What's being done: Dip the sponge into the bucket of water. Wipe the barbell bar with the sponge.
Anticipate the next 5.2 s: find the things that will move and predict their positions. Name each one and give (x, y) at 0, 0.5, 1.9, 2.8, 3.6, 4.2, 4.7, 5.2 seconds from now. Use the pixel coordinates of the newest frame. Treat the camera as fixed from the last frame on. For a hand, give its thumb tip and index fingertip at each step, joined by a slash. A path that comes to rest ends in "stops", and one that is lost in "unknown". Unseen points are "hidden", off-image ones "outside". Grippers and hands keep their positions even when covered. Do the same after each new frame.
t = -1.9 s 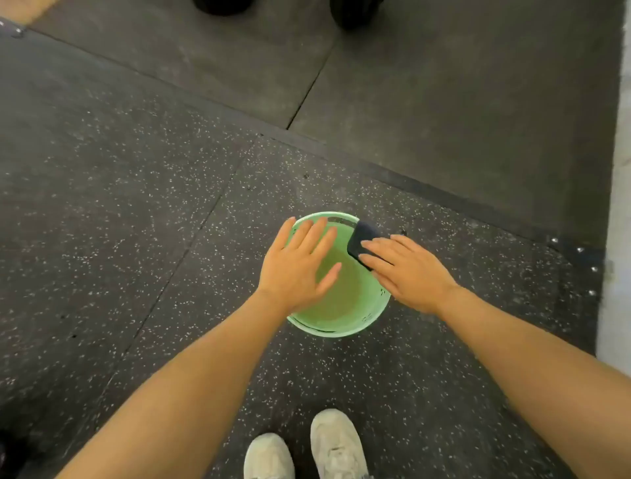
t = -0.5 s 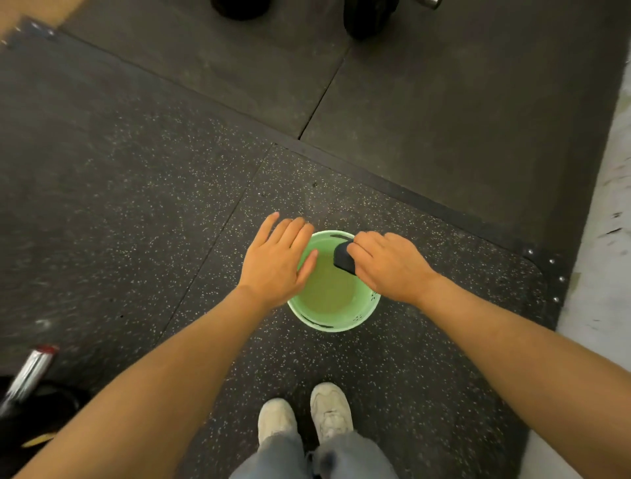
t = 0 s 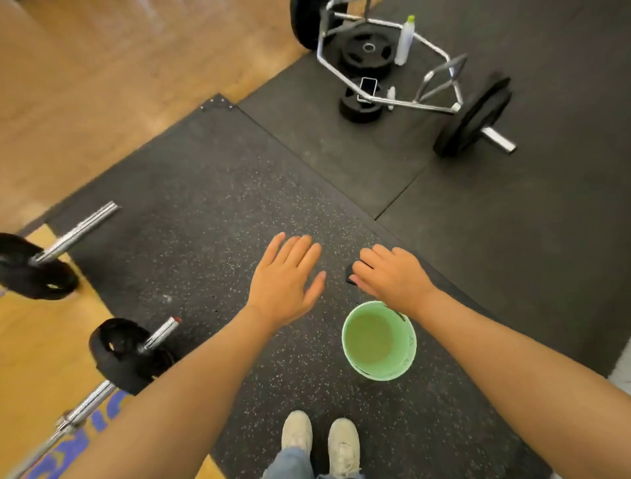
dark blue cleaning cloth (sponge): (355, 276) (163, 203) (52, 178) (111, 213) (102, 217) (107, 214) (111, 212) (114, 212)
left hand: (321, 269)/(310, 248) (127, 205)/(121, 188) (16, 176)/(10, 176) (88, 216)/(80, 215) (73, 225)/(74, 226) stops
right hand: (354, 271)/(366, 269) (150, 185)/(169, 185) (63, 167)/(47, 169) (108, 202)/(105, 201) (94, 216)/(93, 211) (107, 217)/(95, 212) (115, 214)/(100, 210) (117, 212)/(102, 207)

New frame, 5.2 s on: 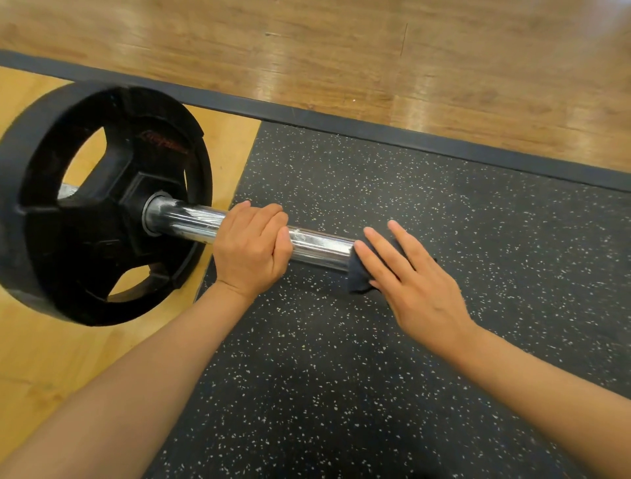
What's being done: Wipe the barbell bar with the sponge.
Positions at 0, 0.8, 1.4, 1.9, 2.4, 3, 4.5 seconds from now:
dark blue cleaning cloth (sponge): (375, 268) (344, 257) (359, 261) (331, 254) (314, 253) (279, 247) (251, 237)
left hand: (280, 219)/(282, 213) (279, 218)/(282, 207) (283, 224)/(286, 193) (293, 233)/(296, 199) (280, 242)/(282, 211) (307, 231)/(303, 210) (268, 215)/(261, 198)
right hand: (378, 271)/(368, 235) (330, 264)/(324, 226) (353, 270)/(340, 234) (347, 263)/(346, 217) (359, 276)/(353, 229) (343, 254)/(337, 217) (347, 247)/(339, 213)

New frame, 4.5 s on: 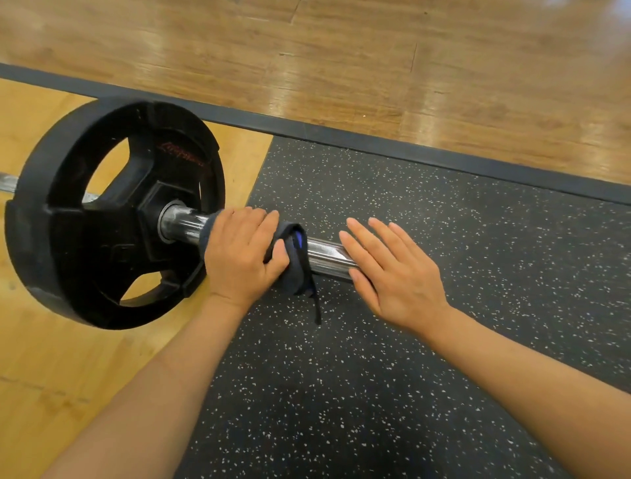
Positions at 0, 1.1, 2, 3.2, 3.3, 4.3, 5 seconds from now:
dark blue cleaning cloth (sponge): (261, 249) (267, 253) (235, 245) (259, 249) (255, 248) (215, 236) (206, 236)
left hand: (278, 227)/(272, 210) (297, 247)/(292, 212) (248, 222)/(242, 203) (273, 221)/(205, 214) (270, 218)/(200, 205) (233, 216)/(219, 210) (224, 236)/(218, 209)

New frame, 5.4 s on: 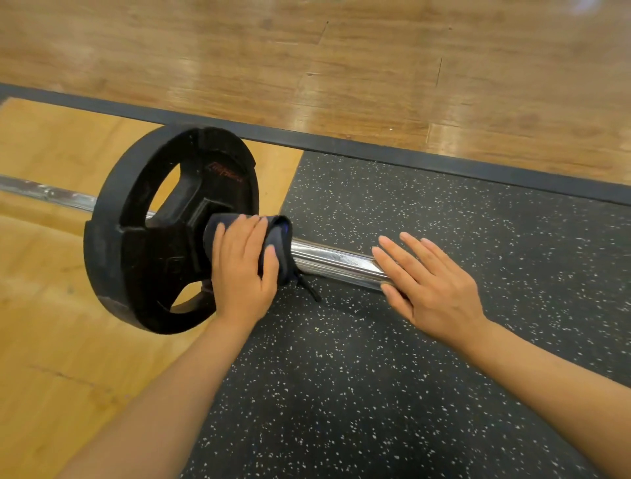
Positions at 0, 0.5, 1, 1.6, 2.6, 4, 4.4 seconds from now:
dark blue cleaning cloth (sponge): (251, 245) (278, 254) (257, 246) (260, 245) (259, 246) (320, 265) (304, 246)
left hand: (266, 244)/(265, 229) (298, 244)/(297, 233) (260, 226)/(257, 223) (267, 227)/(266, 226) (273, 230)/(267, 226) (336, 254)/(333, 235) (330, 236)/(319, 226)

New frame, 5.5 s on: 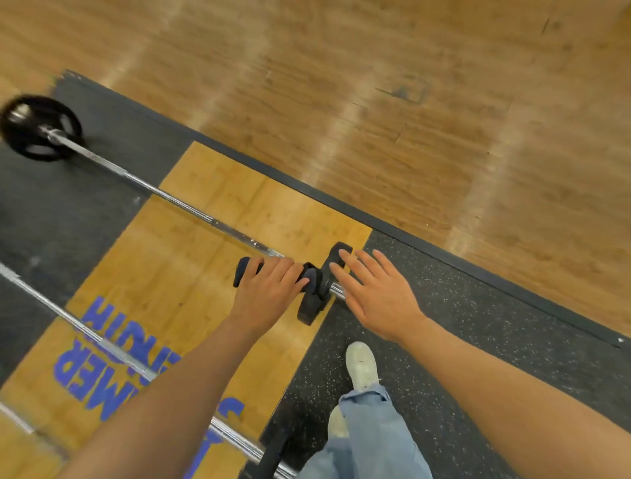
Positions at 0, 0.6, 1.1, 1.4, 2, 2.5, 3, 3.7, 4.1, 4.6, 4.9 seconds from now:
dark blue cleaning cloth (sponge): (278, 276) (250, 211) (238, 217) (266, 236) (301, 269) (307, 269) (306, 270) (304, 269) stops
left hand: (304, 271)/(290, 264) (272, 205)/(262, 202) (252, 218)/(249, 214) (278, 237)/(276, 235) (311, 273)/(315, 270) (319, 270)/(325, 258) (317, 270)/(320, 258) (302, 276)/(314, 268) (308, 274)/(314, 263) (299, 266)/(310, 259) (304, 272)/(316, 263)
right hand: (345, 287)/(338, 264) (317, 225)/(318, 211) (281, 244)/(293, 234) (299, 265)/(309, 257) (311, 280)/(321, 265) (311, 278)/(320, 265) (313, 278)/(321, 263) (313, 279)/(321, 264) (314, 276)/(322, 261) stops

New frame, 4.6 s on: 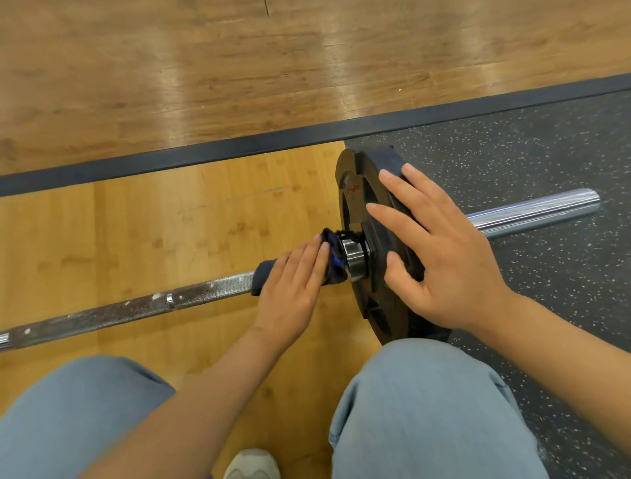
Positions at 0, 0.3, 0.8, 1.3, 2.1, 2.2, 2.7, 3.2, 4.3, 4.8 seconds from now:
dark blue cleaning cloth (sponge): (301, 267) (308, 266) (307, 266) (305, 266) (299, 268) (299, 268) (297, 269) (284, 273) (246, 283) (225, 290)
left hand: (299, 275)/(313, 242) (321, 277)/(330, 240) (318, 273)/(326, 238) (318, 273)/(326, 238) (333, 258)/(323, 230) (332, 267)/(326, 231) (328, 268)/(329, 238) (315, 275)/(311, 243) (255, 280)/(276, 253) (232, 285)/(259, 259)

